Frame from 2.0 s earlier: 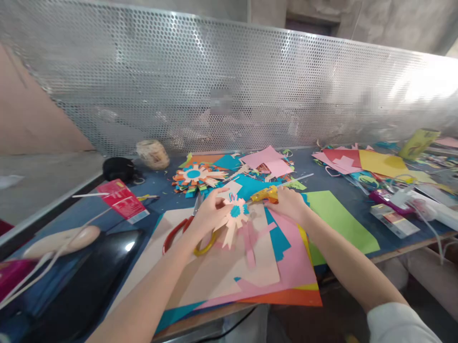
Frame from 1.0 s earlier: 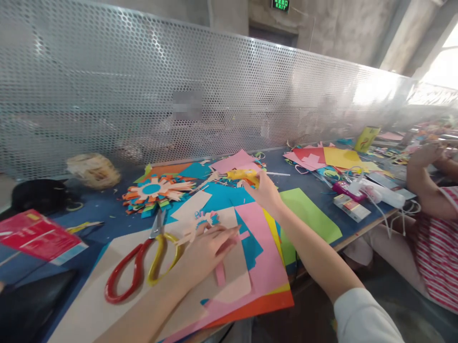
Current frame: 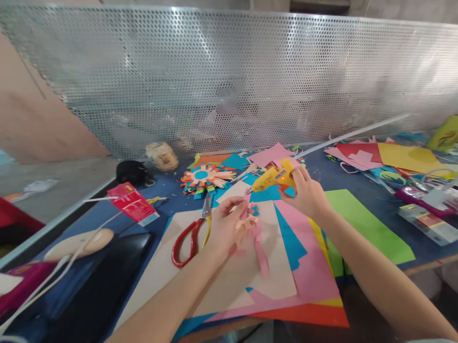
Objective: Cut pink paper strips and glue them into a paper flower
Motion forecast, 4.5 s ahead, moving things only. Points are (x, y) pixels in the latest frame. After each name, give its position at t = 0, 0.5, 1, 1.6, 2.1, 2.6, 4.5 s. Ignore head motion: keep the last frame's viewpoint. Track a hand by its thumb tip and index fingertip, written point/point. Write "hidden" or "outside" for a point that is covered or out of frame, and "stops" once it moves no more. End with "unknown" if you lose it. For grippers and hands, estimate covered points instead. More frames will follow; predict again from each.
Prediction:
yellow hot glue gun: (276, 177) (276, 175) (277, 176) (282, 173) (286, 183) hidden (315, 193)
short pink paper strip: (247, 202) (247, 199) (244, 198) (246, 197) (249, 197) (247, 198) (273, 195)
left hand: (250, 202)/(245, 201) (249, 202)/(245, 201) (246, 201)/(243, 199) (248, 201)/(245, 199) (248, 201)/(245, 199) (250, 200)/(242, 198) (248, 212)/(238, 209)
right hand: (280, 188)/(287, 180) (282, 184)/(288, 180) (284, 184)/(289, 180) (286, 186)/(291, 178) (287, 191)/(293, 188) unknown

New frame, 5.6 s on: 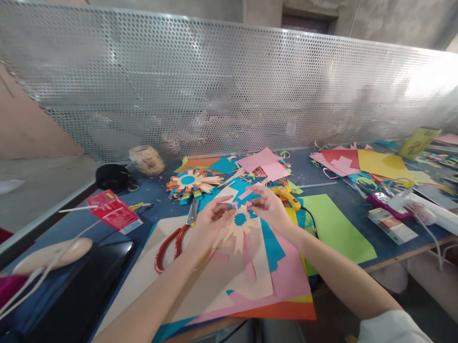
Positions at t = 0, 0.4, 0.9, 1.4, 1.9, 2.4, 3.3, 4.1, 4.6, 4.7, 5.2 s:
cream paper flower with blue center and pink petals: (240, 219) (243, 218) (238, 210) (234, 207) (232, 206) (233, 206) (239, 208) stops
short pink paper strip: (250, 198) (252, 197) (263, 192) (273, 192) (257, 192) (257, 194) (261, 213) (260, 217) (260, 220) (260, 220) (263, 210)
left hand: (236, 210)/(232, 198) (238, 213)/(235, 199) (235, 210)/(229, 207) (232, 208)/(226, 207) (230, 206)/(224, 208) (232, 209)/(227, 206) (234, 220)/(237, 219) (234, 217)/(235, 216) (233, 220)/(236, 217) (230, 221)/(236, 217) (234, 213)/(233, 210)
right hand: (249, 208)/(249, 191) (250, 206)/(251, 190) (260, 197)/(263, 188) (266, 189)/(261, 186) (261, 194)/(258, 195) (261, 194)/(257, 195) (258, 209)/(249, 210) (255, 219)/(244, 216) (257, 219)/(241, 214) (256, 220)/(241, 214) (254, 211)/(248, 196)

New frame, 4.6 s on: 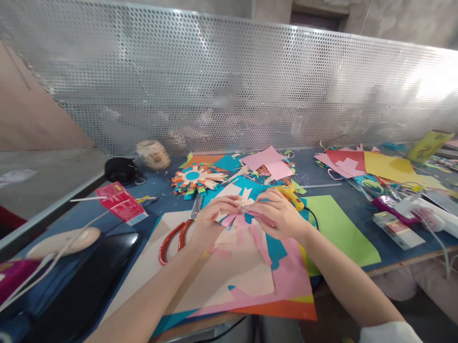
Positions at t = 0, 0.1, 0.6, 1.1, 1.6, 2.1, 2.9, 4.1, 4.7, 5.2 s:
short pink paper strip: (263, 218) (263, 218) (267, 208) (264, 201) (261, 197) (261, 198) (262, 198) (260, 198) (264, 208) hidden
left hand: (236, 217)/(239, 213) (233, 217)/(239, 214) (238, 210)/(236, 206) (240, 212)/(234, 213) (243, 215)/(238, 211) (244, 215)/(238, 211) (245, 215)/(238, 211) (244, 213)/(237, 209) (237, 211)/(237, 207) (231, 199)/(233, 203)
right hand: (260, 216)/(245, 211) (259, 217)/(245, 210) (258, 209)/(252, 193) (257, 201)/(259, 183) (259, 196)/(262, 197) (258, 199)/(261, 199) (256, 199)/(261, 199) (255, 205)/(259, 202) (255, 208)/(250, 202) (258, 218)/(242, 218)

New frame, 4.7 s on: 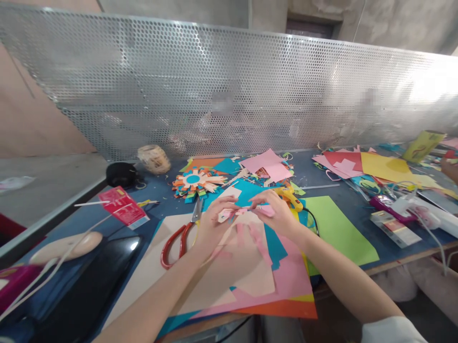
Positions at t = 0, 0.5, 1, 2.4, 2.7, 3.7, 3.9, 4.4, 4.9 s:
yellow hot glue gun: (288, 195) (288, 195) (288, 195) (280, 191) (281, 192) (262, 186) (258, 189) stops
cream paper flower with blue center and pink petals: (243, 212) (241, 208) (240, 209) (234, 202) (232, 198) (227, 198) stops
left hand: (237, 213)/(237, 209) (231, 201)/(233, 205) (241, 211)/(234, 204) (230, 206)/(225, 204) (231, 205)/(224, 205) (230, 204)/(222, 209) (229, 205)/(222, 211) (228, 205)/(220, 209) (228, 203)/(219, 209)
right hand: (254, 210)/(250, 203) (258, 220)/(242, 220) (257, 219)/(242, 218) (282, 189)/(283, 190) (282, 197)/(292, 192) (269, 196)/(273, 189) (267, 197)/(271, 191) (269, 196)/(270, 194) (268, 196)/(269, 195)

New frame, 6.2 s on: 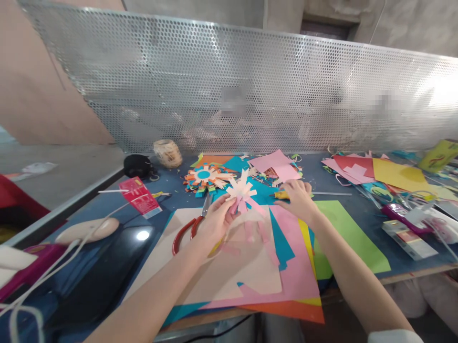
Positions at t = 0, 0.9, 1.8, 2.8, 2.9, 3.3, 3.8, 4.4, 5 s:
yellow hot glue gun: (286, 195) (295, 194) stops
cream paper flower with blue center and pink petals: (242, 192) (249, 199) (254, 202) (257, 204) (257, 204) (248, 195) (258, 213) (258, 207) (253, 208)
left hand: (236, 199)/(231, 195) (246, 204)/(240, 202) (250, 206)/(244, 206) (252, 208)/(247, 210) (253, 208)/(247, 210) (244, 203)/(240, 204) (245, 216)/(254, 218) (239, 215)/(245, 198) (236, 211)/(245, 202)
right hand: (275, 201)/(279, 192) (268, 214)/(279, 223) (259, 218)/(280, 223) (258, 216)/(279, 223) (258, 216)/(279, 223) (266, 204)/(269, 219) (268, 201)/(268, 205) (264, 205)/(274, 211) (265, 215)/(264, 198)

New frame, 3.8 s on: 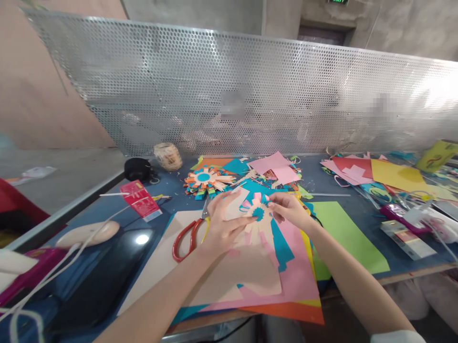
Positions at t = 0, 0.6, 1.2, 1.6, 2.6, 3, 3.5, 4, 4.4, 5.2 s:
cream paper flower with blue center and pink petals: (258, 214) (258, 209) (252, 210) (253, 209) (255, 210) (256, 214) (257, 216) (255, 206) stops
left hand: (245, 218)/(254, 220) (239, 216)/(244, 199) (236, 213)/(245, 203) (237, 214)/(248, 206) (238, 214)/(249, 209) (252, 217)/(250, 205) (251, 214)/(248, 205) (240, 210)/(246, 209) (239, 213)/(250, 211) (241, 213)/(250, 211)
right hand: (267, 203)/(267, 207) (264, 207)/(274, 213) (265, 217)/(264, 199) (266, 216)/(262, 211) (265, 218)/(262, 216) (265, 211)/(263, 206) (265, 203)/(265, 200) (266, 208)/(264, 193) (264, 216)/(257, 210) (265, 215)/(257, 207)

